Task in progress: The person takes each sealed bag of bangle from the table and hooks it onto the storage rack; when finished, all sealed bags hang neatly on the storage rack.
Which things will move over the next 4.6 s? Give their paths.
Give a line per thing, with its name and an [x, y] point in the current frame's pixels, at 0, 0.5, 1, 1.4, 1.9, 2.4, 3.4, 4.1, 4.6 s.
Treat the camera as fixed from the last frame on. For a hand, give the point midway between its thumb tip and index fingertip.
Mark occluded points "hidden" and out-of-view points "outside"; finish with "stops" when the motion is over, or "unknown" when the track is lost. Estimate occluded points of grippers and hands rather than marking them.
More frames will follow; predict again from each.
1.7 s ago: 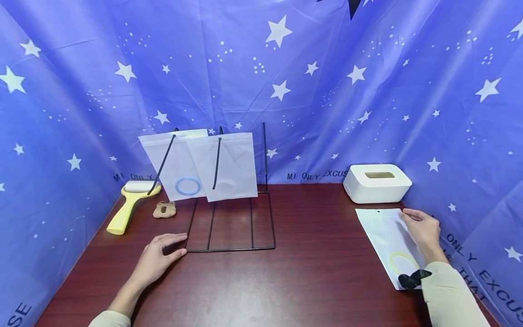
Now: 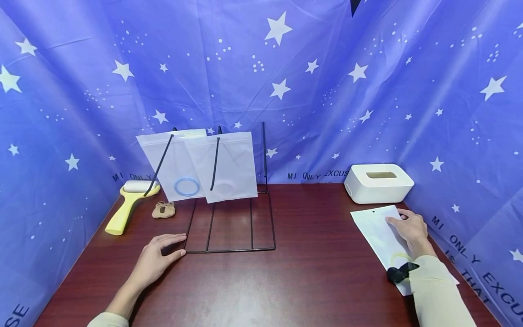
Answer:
sealed bag with yellow bangle: [390, 246] [390, 245] [386, 247] [380, 241] [369, 235] [354, 228] [326, 209] [299, 216] [285, 218]
right hand: [401, 214] [401, 213] [403, 211] [402, 204] [396, 196] [388, 192] [369, 183] [345, 187] [330, 187]

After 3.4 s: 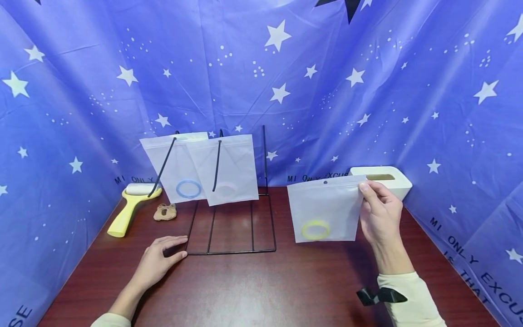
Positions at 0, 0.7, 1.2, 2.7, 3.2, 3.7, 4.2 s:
sealed bag with yellow bangle: [325, 210] [299, 216] [285, 218] [268, 211] [266, 205] [266, 190] [267, 177]
right hand: [367, 184] [343, 187] [329, 187] [309, 180] [304, 172] [303, 158] [298, 146]

